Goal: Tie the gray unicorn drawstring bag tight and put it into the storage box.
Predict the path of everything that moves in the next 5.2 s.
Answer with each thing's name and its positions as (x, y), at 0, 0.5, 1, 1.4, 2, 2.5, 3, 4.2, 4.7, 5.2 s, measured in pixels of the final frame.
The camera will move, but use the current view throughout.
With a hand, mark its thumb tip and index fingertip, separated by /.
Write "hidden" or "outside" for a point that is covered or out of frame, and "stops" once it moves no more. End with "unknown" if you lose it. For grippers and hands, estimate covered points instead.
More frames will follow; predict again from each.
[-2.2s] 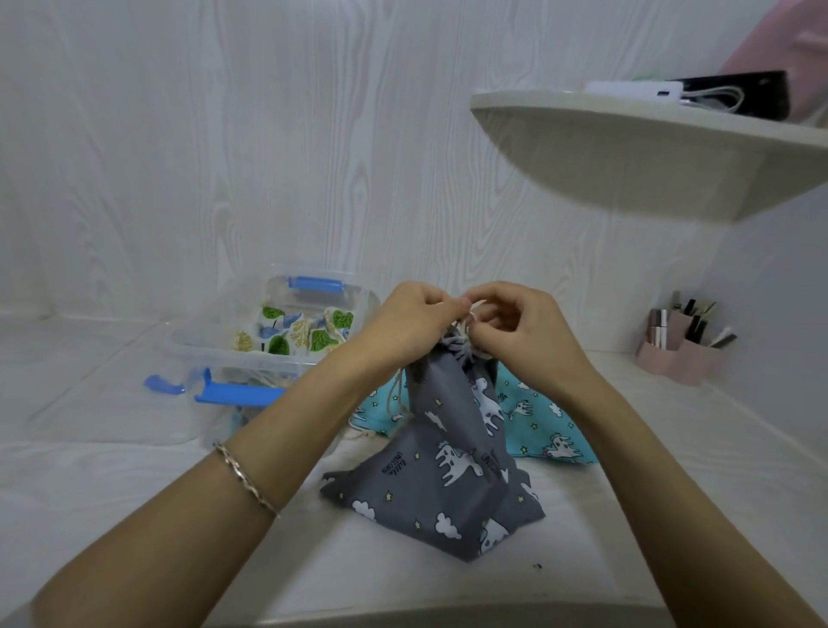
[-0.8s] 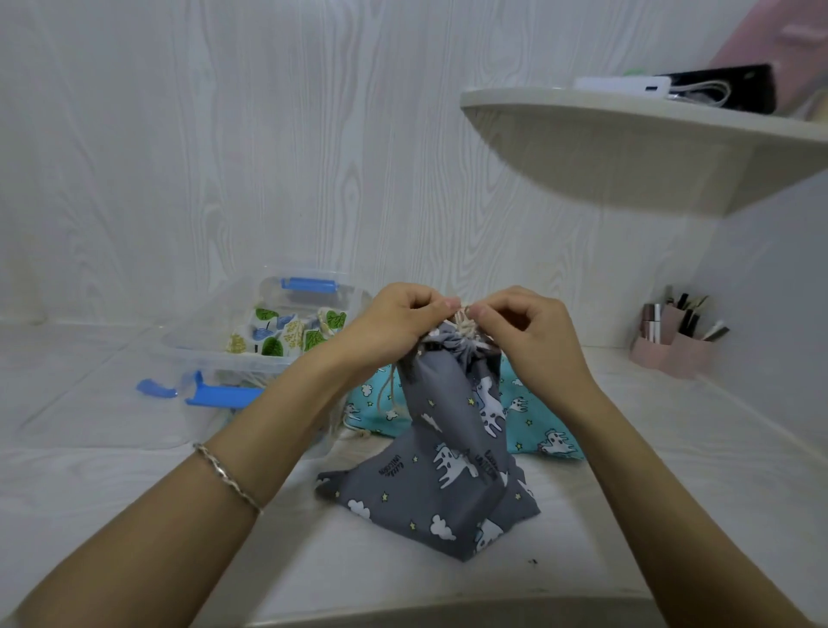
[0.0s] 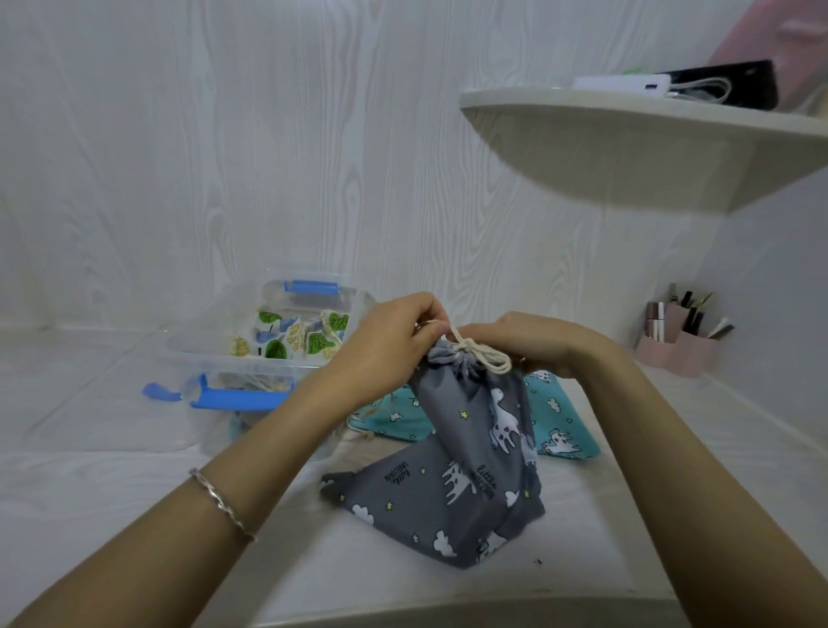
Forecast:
gray unicorn drawstring bag: (463, 466) (469, 473) (469, 475) (471, 476) (473, 474) (471, 471) (474, 468) (445, 285) (386, 121) (300, 215)
left hand: (448, 320)/(448, 331) (445, 324)/(446, 328) (460, 341)/(447, 316) (456, 347)/(462, 335) (464, 327)/(468, 333) (458, 326)/(445, 346) (454, 336)/(459, 336) (426, 312)/(440, 417) (329, 163)/(424, 192) (276, 234)/(332, 251)
right hand: (449, 345)/(475, 367) (457, 351)/(466, 361) (458, 346)/(453, 337) (470, 344)/(476, 361) (467, 349)/(468, 353) (463, 327)/(462, 333) (498, 322)/(500, 339) (478, 168)/(465, 174) (409, 43)/(396, 34) (328, 182)/(326, 171)

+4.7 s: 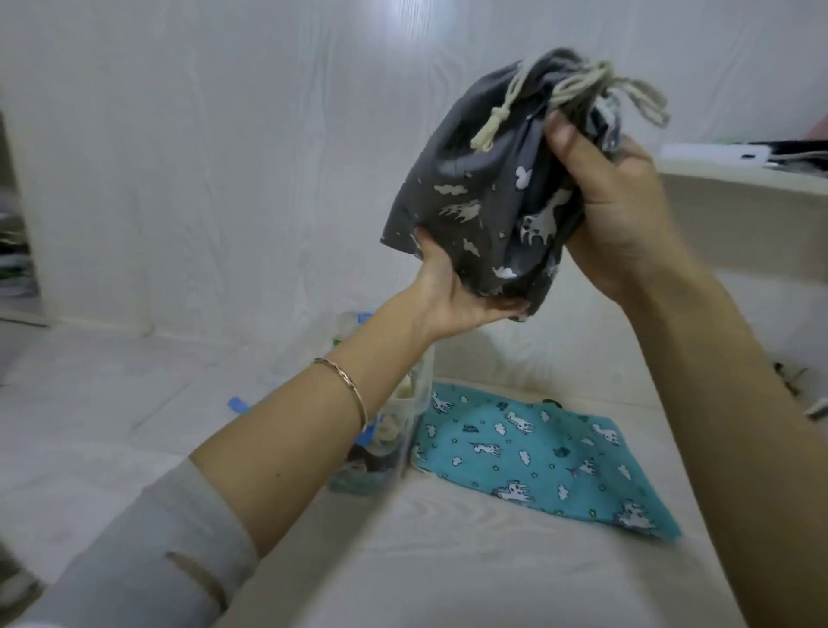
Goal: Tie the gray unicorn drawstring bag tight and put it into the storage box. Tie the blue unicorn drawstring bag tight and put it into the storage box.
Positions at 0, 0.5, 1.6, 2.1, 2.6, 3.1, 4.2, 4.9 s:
gray unicorn drawstring bag: (498, 188) (389, 254) (370, 348) (365, 354) (384, 360) (371, 376) (389, 365) (389, 365)
blue unicorn drawstring bag: (533, 456) (533, 456) (533, 456) (533, 456) (533, 456) (533, 456) (532, 440) (561, 438)
left hand: (431, 217)/(515, 247) (367, 273)/(414, 292) (390, 411)/(380, 413) (387, 414)/(384, 412) (393, 388)/(388, 388) (350, 428)/(369, 394) (464, 467)/(460, 459) (503, 431)/(511, 501)
right hand: (541, 129)/(527, 120) (433, 235)/(427, 223) (403, 325)/(400, 337) (369, 345)/(377, 335) (384, 330)/(388, 318) (398, 388)/(360, 346) (518, 471)/(497, 459) (583, 415)/(565, 393)

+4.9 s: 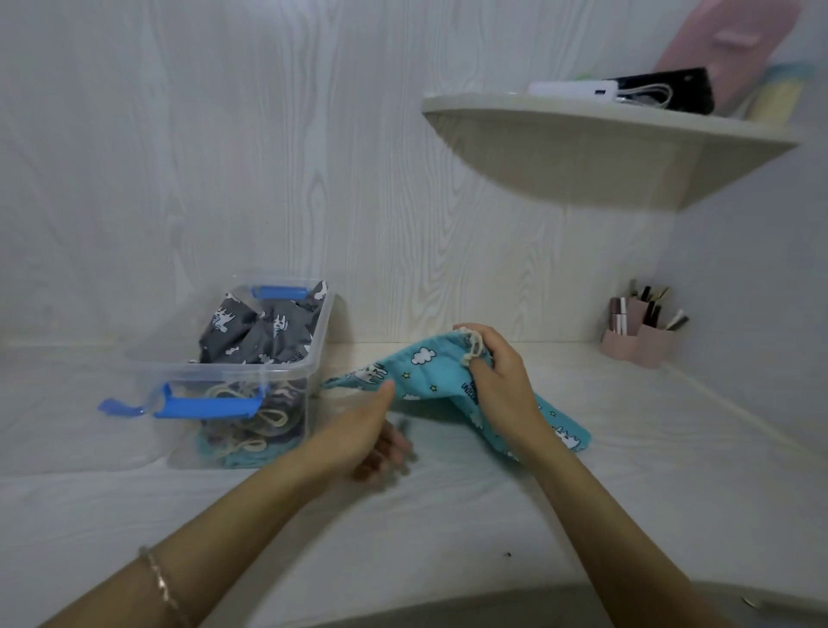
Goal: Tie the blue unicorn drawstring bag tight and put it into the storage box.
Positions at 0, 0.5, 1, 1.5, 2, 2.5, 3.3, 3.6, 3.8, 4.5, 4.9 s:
blue unicorn drawstring bag: (453, 379) (480, 387) (445, 422) (438, 454) (433, 458) (437, 450) (442, 452) (441, 455) (444, 456) (464, 437) (453, 457)
left hand: (394, 381)/(409, 445) (361, 330)/(387, 332) (301, 284)/(304, 292) (407, 288)/(412, 314) (430, 297)/(441, 346) (405, 328)/(421, 344) (427, 358)/(426, 394) (430, 352)/(428, 386) (433, 344)/(430, 379) (361, 282)/(347, 311) (440, 287)/(442, 310)
right hand: (469, 354)/(450, 336) (533, 305)/(488, 316) (536, 336)/(536, 360) (412, 389)/(424, 384) (411, 344)/(412, 369) (459, 334)/(442, 349) (461, 398)/(425, 331) (443, 391)/(434, 412) (424, 401)/(410, 393) (515, 340)/(507, 371) (413, 414)/(411, 421)

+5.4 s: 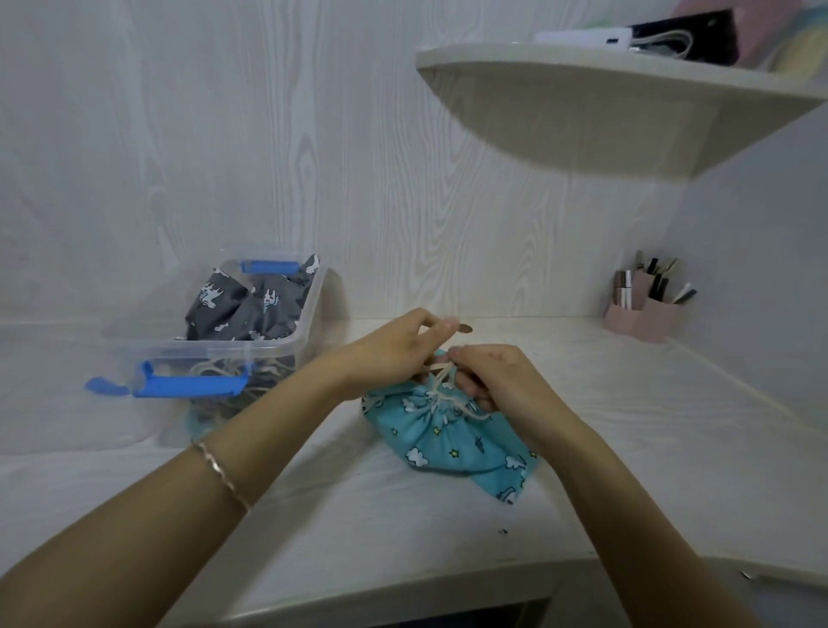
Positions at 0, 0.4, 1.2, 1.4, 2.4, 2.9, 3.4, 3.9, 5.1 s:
blue unicorn drawstring bag: (450, 434) (454, 420) (452, 428) (452, 429) (457, 418) (459, 441) (456, 445) (452, 445) (459, 424)
left hand: (461, 319)/(454, 340) (423, 346)/(425, 337) (450, 362)/(446, 377) (446, 364)/(440, 377) (419, 356)/(422, 365) (414, 375)/(426, 377) (440, 380)/(447, 355) (436, 397)/(434, 378) (436, 403)/(435, 388)
right hand: (448, 346)/(457, 387) (474, 331)/(452, 348) (457, 368)/(449, 353) (452, 372)/(441, 381) (477, 361)/(468, 383) (433, 407)/(440, 422) (437, 405)/(427, 401) (439, 392)/(439, 408) (463, 360)/(449, 358)

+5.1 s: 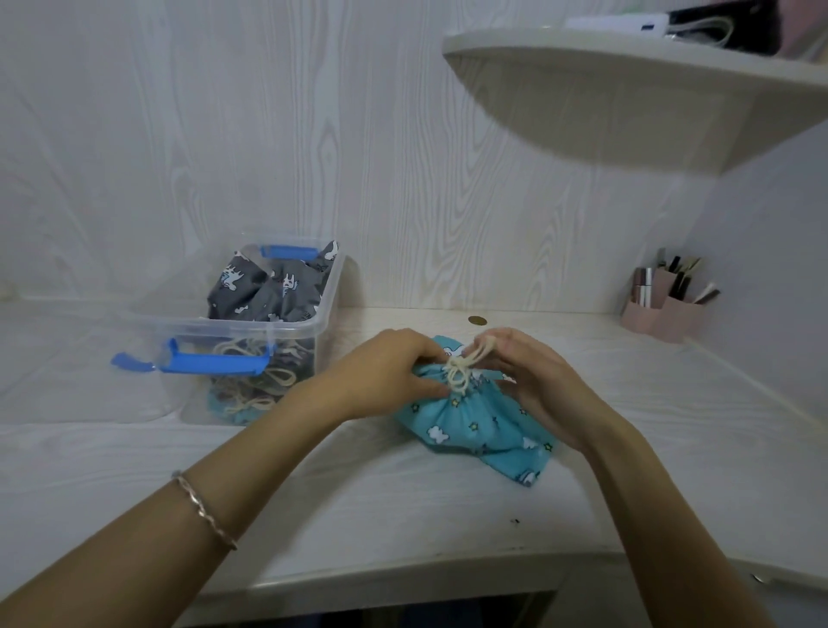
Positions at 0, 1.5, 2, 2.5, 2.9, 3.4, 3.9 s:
blue unicorn drawstring bag: (476, 414) outside (71, 220) (200, 259) (207, 270) (207, 258) (209, 248)
right hand: (483, 351)/(468, 349) (227, 146)/(212, 112) (220, 284)/(230, 286) (301, 261)/(313, 271) (289, 291)/(296, 279) (305, 244)/(300, 243) (299, 262)/(305, 246)

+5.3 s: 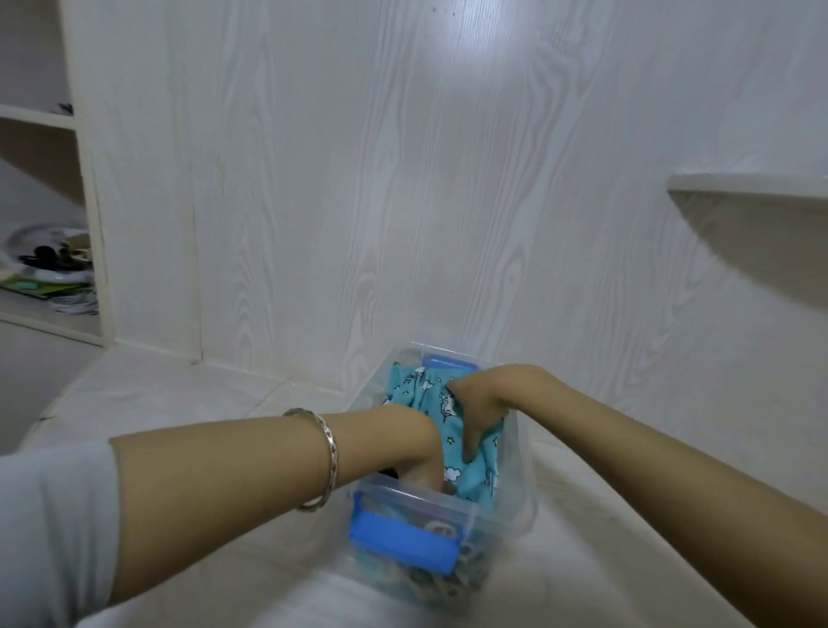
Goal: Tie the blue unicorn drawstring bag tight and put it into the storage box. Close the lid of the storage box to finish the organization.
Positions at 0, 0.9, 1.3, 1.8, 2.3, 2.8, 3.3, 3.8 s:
blue unicorn drawstring bag: (453, 434) (448, 461) (448, 461) (448, 461) (448, 461) (448, 461) (448, 461) (590, 539)
clear storage box with blue latches: (430, 492) (430, 492) (430, 492) (430, 492) (430, 492) (430, 492) (435, 506) (555, 563)
clear box lid with blue handle: (283, 472) (283, 472) (280, 471) (417, 415) (445, 411) (428, 411) (440, 423) (562, 472)
right hand: (466, 463)/(456, 410) (465, 403)/(451, 375) (478, 393)/(460, 373) (527, 375)/(517, 353) (550, 377)/(540, 376) (506, 378)/(517, 366) (526, 396)/(533, 383) (688, 489)/(702, 489)

